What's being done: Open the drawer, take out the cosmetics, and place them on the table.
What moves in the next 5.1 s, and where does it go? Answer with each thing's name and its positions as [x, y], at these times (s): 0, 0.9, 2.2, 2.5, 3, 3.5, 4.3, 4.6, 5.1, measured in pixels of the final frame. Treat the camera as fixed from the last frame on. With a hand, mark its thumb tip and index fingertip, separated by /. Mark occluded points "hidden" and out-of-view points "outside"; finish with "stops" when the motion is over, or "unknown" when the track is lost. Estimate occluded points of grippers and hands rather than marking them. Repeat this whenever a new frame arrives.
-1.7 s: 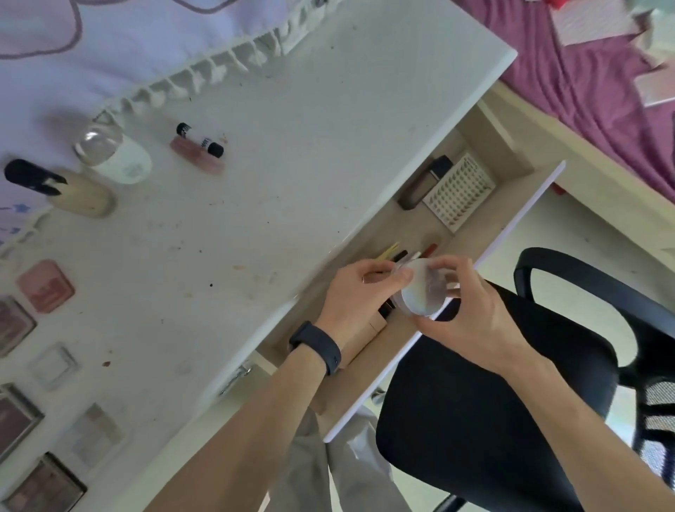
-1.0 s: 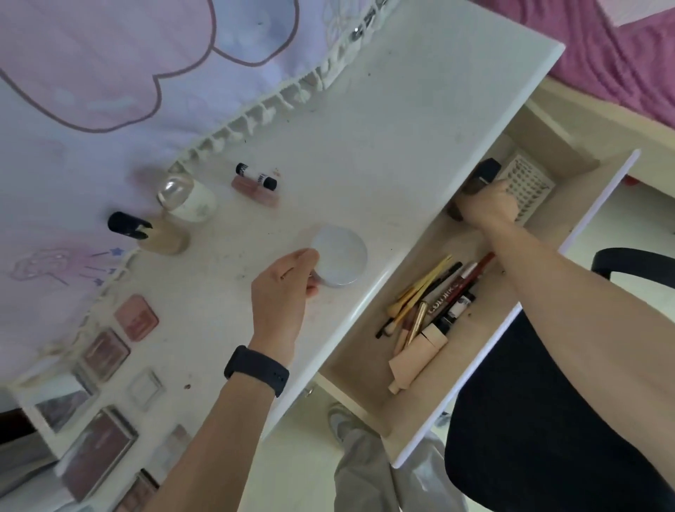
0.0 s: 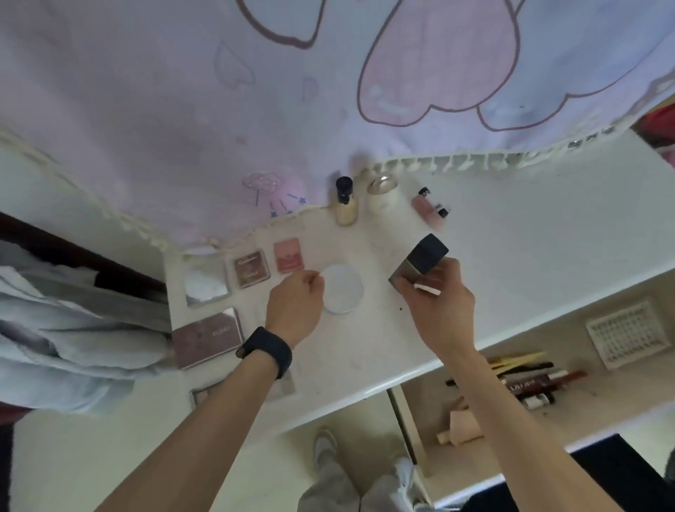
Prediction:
round white powder jar: [340, 288] [327, 253] [321, 238] stops
square foundation bottle with black cap: [418, 264] [388, 222] [364, 224] stops
flat peach foundation tube: [465, 425] [465, 425] [465, 425] [465, 425] [465, 425] [479, 416] [489, 329] [403, 249] [394, 235]
left hand: [315, 272]/[323, 275] [340, 266]/[310, 234] [326, 261]/[307, 217] [325, 262]/[307, 218] [362, 314]/[363, 281] [480, 435]/[480, 402] [489, 346]/[490, 333] [383, 303]/[372, 274] [382, 308]/[369, 278]
right hand: [396, 279]/[421, 266] [377, 247]/[390, 248] [353, 244]/[376, 248] [351, 246]/[374, 249] [393, 340]/[404, 315] [528, 454]/[533, 448] [515, 336]/[510, 328] [423, 244]/[419, 243] [420, 235]/[421, 249]

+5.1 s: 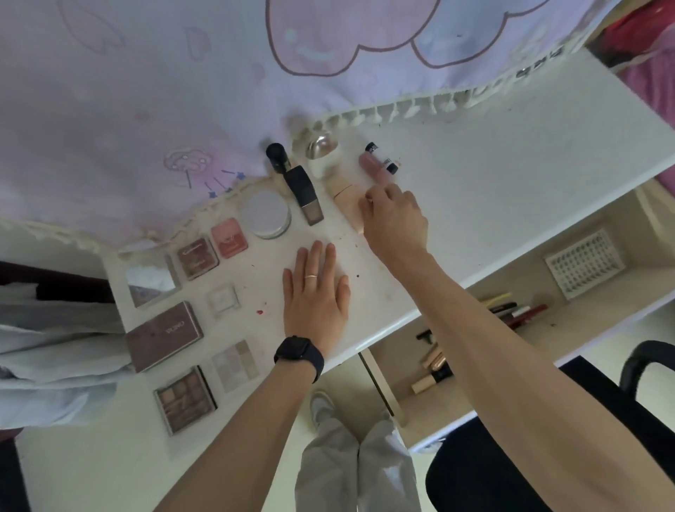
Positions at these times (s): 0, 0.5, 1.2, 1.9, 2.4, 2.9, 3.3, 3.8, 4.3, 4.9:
navy blue lipstick tube: [460, 363] [460, 363] [460, 363] [472, 360] [475, 345] [434, 217] [429, 200] [434, 170] [414, 168] [414, 168]
long black eyebrow pencil: [469, 324] [469, 324] [469, 324] [469, 324] [498, 327] [517, 306] [548, 315] [486, 174] [424, 171] [424, 171]
small white tube with black ends: hidden hidden hidden hidden hidden [537, 297] [570, 304] [502, 171] [439, 162] [421, 161]
left hand: [341, 279]/[327, 250] [336, 279]/[325, 250] [461, 372]/[456, 365] [469, 369]/[454, 355] [477, 349]/[465, 343] [438, 202]/[425, 207] [432, 190]/[420, 194] [435, 161]/[411, 160] [404, 185]/[393, 158] [401, 185]/[393, 147]
right hand: [371, 198]/[376, 212] [493, 362]/[497, 345] [492, 351]/[485, 327] [502, 340]/[499, 325] [509, 349]/[498, 334] [513, 297]/[522, 311] [547, 313]/[548, 331] [485, 176]/[478, 179] [441, 164]/[446, 148] [434, 174]/[422, 159]

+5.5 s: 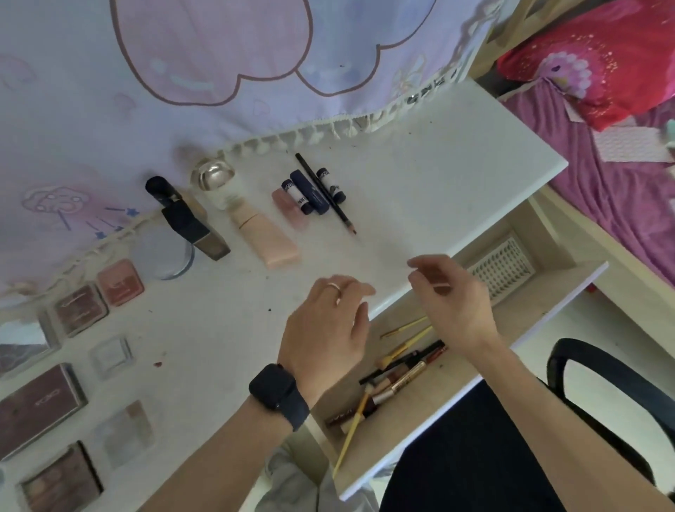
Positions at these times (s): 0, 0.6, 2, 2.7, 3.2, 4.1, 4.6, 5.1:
gold mascara tube: [407, 377] [407, 377] [478, 328] [433, 348] [396, 254] [347, 163] [348, 180] [348, 180]
slim peach concealer stick: hidden hidden [389, 381] [400, 364] [382, 253] [334, 182] stops
yellow makeup brush with dark tip: [354, 425] [354, 425] [354, 425] [354, 425] [354, 425] [354, 425] [354, 425] [388, 384]
brown lip pencil with silver cap: hidden hidden [374, 414] [374, 414] [374, 414] [374, 414] [374, 414] [391, 396]
left hand: [366, 310]/[374, 294] [350, 414]/[349, 408] [364, 375]/[374, 357] [414, 359]/[413, 342] [320, 269]/[323, 246] [312, 207]/[314, 182] [335, 235]/[334, 209] [378, 407]/[374, 389]
right hand: [415, 274]/[406, 262] [411, 392]/[394, 371] [464, 324]/[482, 345] [413, 339]/[403, 335] [379, 242]/[375, 245] [340, 171]/[344, 161] [391, 191]/[385, 178] [434, 357]/[415, 340]

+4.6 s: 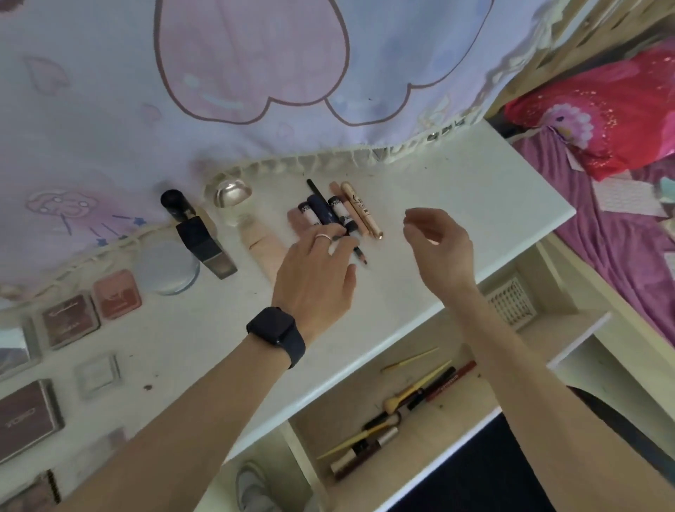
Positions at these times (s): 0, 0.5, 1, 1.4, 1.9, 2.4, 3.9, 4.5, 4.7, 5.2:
yellow makeup brush with dark tip: [359, 437] [388, 424] [391, 439] [396, 447] [422, 394] [358, 327] [355, 198] [320, 294] [296, 331] [198, 390]
yellow makeup brush with fluffy blond tip: [418, 386] [407, 397] [405, 415] [401, 411] [478, 372] [417, 334] [384, 232] [376, 252] [378, 271] [240, 363]
brown lip pencil with silver cap: [366, 453] [388, 436] [386, 438] [383, 440] [403, 399] [330, 321] [371, 277] stops
black and beige concealer stick: [347, 458] hidden hidden hidden hidden [337, 391] [331, 262] stops
black eyeliner pen: [431, 387] [424, 399] [438, 394] [452, 389] [472, 382] [424, 391] [368, 244] [371, 250] stops
left hand: [351, 266]/[352, 239] [376, 449]/[372, 428] [382, 452]/[370, 453] [374, 455]/[367, 448] [405, 414]/[403, 424] [357, 328]/[357, 337] [357, 191]/[359, 205] [321, 289]/[319, 297] [295, 328]/[295, 337] [197, 383]/[199, 395]
right hand: [410, 226]/[405, 213] [437, 398]/[417, 378] [413, 415]/[414, 405] [428, 412]/[419, 404] [475, 382]/[469, 376] [412, 344]/[404, 328] [387, 239]/[382, 237] [385, 267]/[379, 255] [384, 285]/[383, 265] [239, 375]/[239, 357]

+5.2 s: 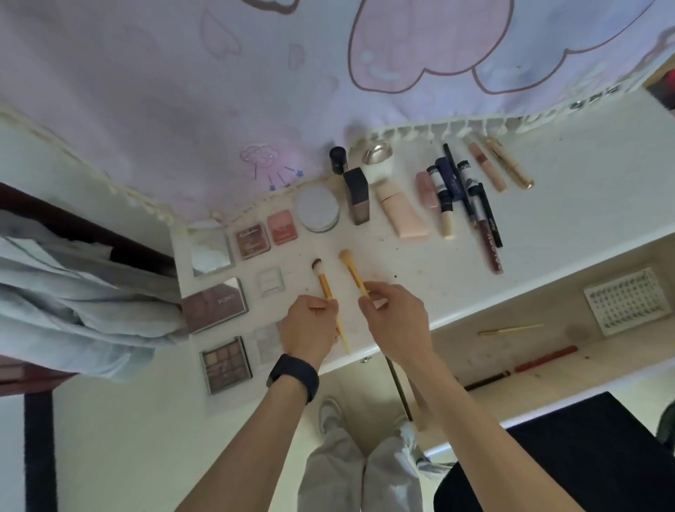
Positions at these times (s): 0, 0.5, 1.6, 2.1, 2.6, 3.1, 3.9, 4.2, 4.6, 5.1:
yellow makeup brush with dark tip: [330, 302] [313, 300] stops
yellow makeup brush with fluffy blond tip: [362, 288] [327, 291] stops
thin yellow makeup brush: [510, 329] [510, 329] [519, 327] [479, 340] [461, 343] [461, 345] [457, 344] [461, 345] [480, 317] [416, 256]
red and black makeup pencils: [515, 371] [515, 371] [515, 371] [519, 369] [475, 389] [465, 394] [486, 397] [475, 391] [571, 342] [499, 221]
left hand: [331, 296]/[331, 305] [312, 295]/[309, 293] [478, 338]/[489, 319] [445, 362]/[446, 341] [434, 371]/[439, 352] [434, 368]/[440, 353] [432, 357]/[435, 355] [437, 358]/[441, 355] [468, 350]/[474, 349] [419, 283]/[421, 281]
right hand: [364, 295]/[362, 283] [332, 303]/[331, 291] [534, 360]/[532, 345] [519, 364]/[526, 359] [473, 383]/[472, 367] [482, 388]/[480, 387] [479, 401]/[486, 384] [496, 388]/[496, 391] [562, 338]/[545, 336] [503, 215]/[502, 194]

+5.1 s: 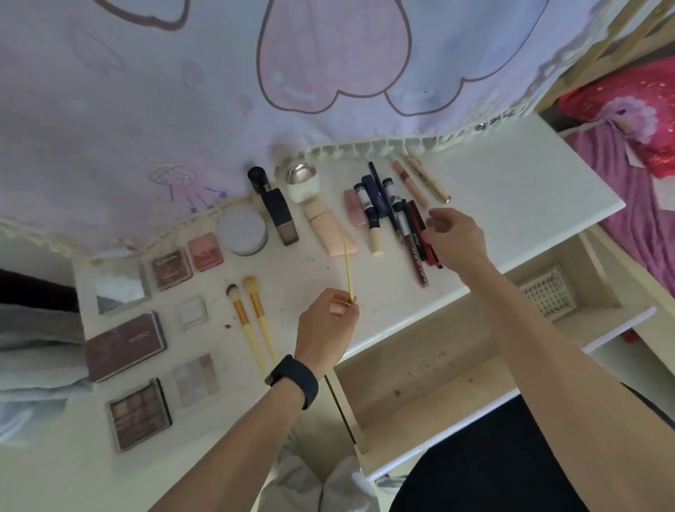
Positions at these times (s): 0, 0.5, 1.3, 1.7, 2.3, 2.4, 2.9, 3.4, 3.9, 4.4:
yellow makeup brush with dark tip: [247, 326] [247, 326] [236, 300] [239, 297] [242, 316] stops
thin yellow makeup brush: [349, 274] [351, 276] [287, 324] [274, 309] [282, 334] stops
white false eyelash tray: [548, 293] [548, 293] [548, 293] [548, 293] [548, 293] [548, 293] [548, 293] [556, 290] [519, 289] [528, 305]
left hand: [354, 302]/[356, 299] [358, 304]/[357, 301] [264, 343]/[263, 312] [265, 341]/[264, 310] [270, 334]/[277, 311] [297, 326]/[302, 302] [425, 316]/[443, 285] [424, 312]/[441, 284] stops
right hand: [430, 229]/[428, 209] [412, 264]/[411, 252] [283, 313]/[288, 305] [281, 323]/[278, 310] [297, 335]/[297, 317] [341, 339]/[338, 323] [507, 340]/[516, 330] [524, 283]/[563, 306] [478, 292]/[538, 310] [527, 314]/[544, 316]

